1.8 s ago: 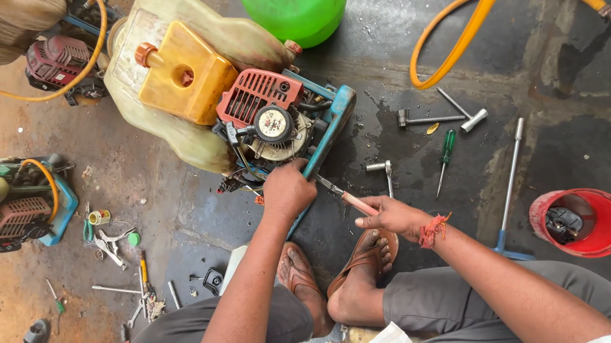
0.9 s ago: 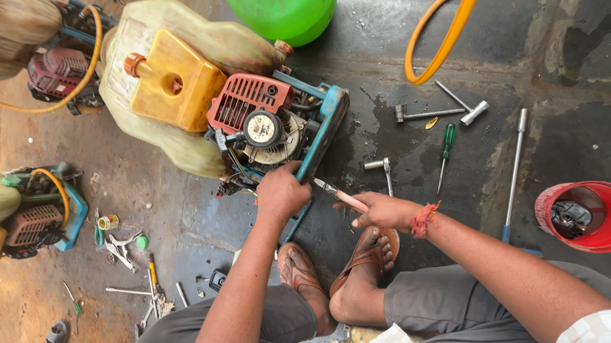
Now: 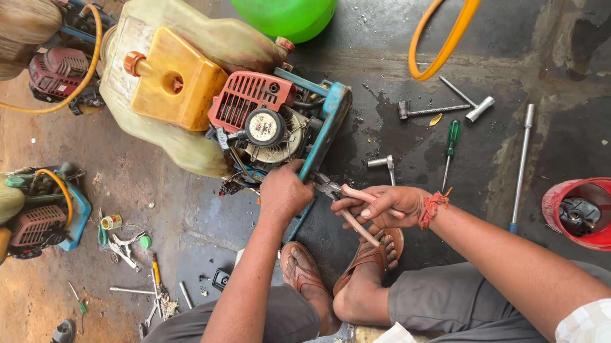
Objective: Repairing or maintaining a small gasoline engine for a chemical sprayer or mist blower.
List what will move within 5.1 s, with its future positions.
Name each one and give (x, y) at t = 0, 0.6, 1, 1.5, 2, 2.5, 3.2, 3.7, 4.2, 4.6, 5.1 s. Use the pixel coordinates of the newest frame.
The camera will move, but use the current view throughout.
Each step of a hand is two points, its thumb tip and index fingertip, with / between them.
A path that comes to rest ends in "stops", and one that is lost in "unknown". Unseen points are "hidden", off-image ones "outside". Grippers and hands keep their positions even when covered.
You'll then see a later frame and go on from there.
pliers with pink handles: (349, 201) (348, 192) (349, 205) (342, 190) (351, 201) (349, 200) (347, 198) (350, 200) (350, 196) (347, 193) (345, 193)
right hand: (367, 215)/(337, 206) (366, 228)/(344, 210) (358, 232)/(336, 215) (364, 226)/(338, 205) (361, 225)/(336, 213) (353, 228)/(332, 211) (357, 227)/(338, 209) (357, 228)/(334, 210) (350, 225)/(333, 208) (354, 222)/(338, 201) (364, 218)/(340, 189)

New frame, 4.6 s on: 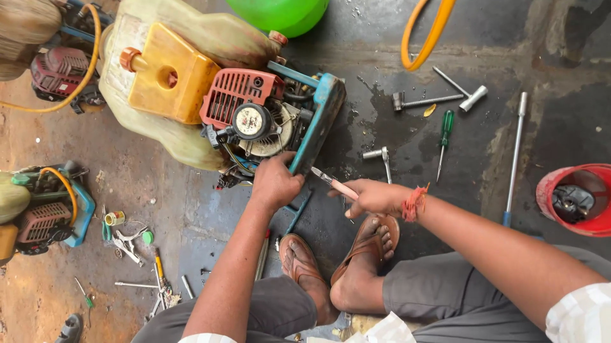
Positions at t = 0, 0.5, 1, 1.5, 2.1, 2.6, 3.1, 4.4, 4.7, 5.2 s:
pliers with pink handles: (340, 187) (337, 187) (338, 186) (341, 187) (339, 190) (339, 179) (385, 157) (398, 185) stops
cream and yellow sprayer tank on blue frame: (187, 88) (186, 88) (187, 87) (186, 90) (185, 88) (186, 89) (182, 90) stops
left hand: (299, 176)/(296, 157) (298, 177)/(296, 157) (298, 178)/(297, 158) (298, 178)/(296, 157) (299, 178)/(297, 158) (300, 179)/(297, 158) (316, 166)/(291, 154) (319, 170)/(299, 163) stops
right hand: (349, 216)/(333, 195) (359, 212)/(335, 184) (352, 216)/(330, 185) (352, 218)/(332, 193) (353, 221)/(331, 200) (361, 202)/(344, 171) (364, 178)/(366, 161) (313, 169)/(308, 173) (312, 166)/(311, 167) (320, 165)/(314, 170)

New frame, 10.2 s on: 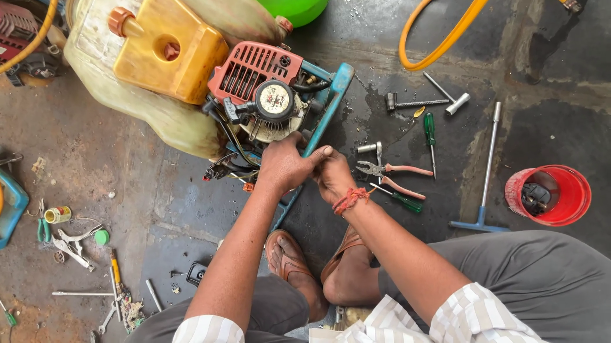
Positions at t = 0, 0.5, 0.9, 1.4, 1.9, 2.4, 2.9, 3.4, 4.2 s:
cream and yellow sprayer tank on blue frame: (184, 66) (184, 66) (184, 67) (185, 67) (187, 67) (187, 66) (256, 49) (187, 68) (176, 64)
left hand: (331, 151)/(300, 147) (331, 151)/(302, 147) (331, 151)/(302, 150) (333, 152)/(302, 147) (334, 151)/(302, 150) (335, 151)/(305, 149) (344, 151)/(312, 139) (335, 150)/(295, 148) (233, 146)/(238, 155)
right hand: (318, 149)/(311, 153) (316, 151)/(310, 155) (319, 151)/(314, 154) (321, 152)/(316, 154) (318, 150)/(313, 154) (321, 150)/(313, 150) (436, 133)/(433, 130) (570, 198)/(569, 183) (374, 128)/(367, 111)

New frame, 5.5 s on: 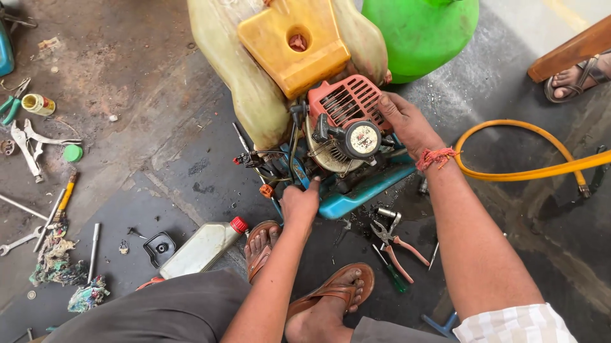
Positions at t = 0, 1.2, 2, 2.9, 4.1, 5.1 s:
small engine with red cover: (346, 124) (375, 111) (371, 120) (398, 113) (372, 111) (372, 120)
left hand: (317, 178)/(302, 194) (311, 161)/(315, 165) (308, 154)/(325, 156) (301, 165)/(317, 163) (309, 181)/(289, 142) (315, 168)/(307, 149)
right hand: (381, 97)/(370, 97) (442, 72)/(395, 72) (441, 71)/(393, 83) (456, 72)/(421, 82) (439, 77)/(409, 81) (385, 154)/(440, 111)

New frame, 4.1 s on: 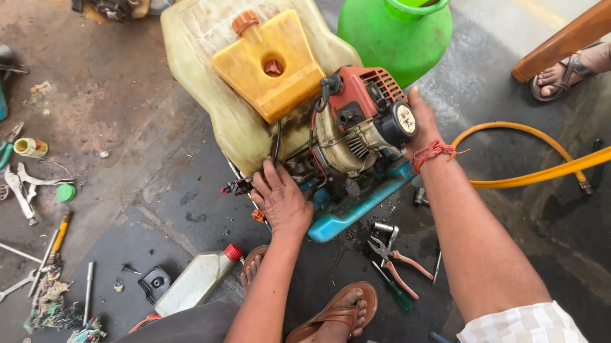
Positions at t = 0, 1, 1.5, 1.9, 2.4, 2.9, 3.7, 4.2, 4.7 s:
small engine with red cover: (358, 124) (363, 133) (370, 131) (375, 129) (365, 137) (376, 136) (374, 139) (371, 129) (341, 116)
left hand: (301, 198)/(278, 162) (306, 185)/(297, 167) (312, 200)/(306, 167) (306, 204)/(302, 173) (333, 214)/(304, 166) (331, 168)/(313, 168) (327, 187)/(300, 172) (321, 179)/(297, 163) (281, 161)/(261, 144)
right hand: (418, 87)/(390, 93) (372, 167)/(418, 123) (410, 154)/(438, 131) (421, 143)/(442, 124) (411, 141)/(426, 125) (440, 127)/(429, 113) (444, 132)/(430, 120) (455, 127)/(426, 116) (416, 104)/(400, 121)

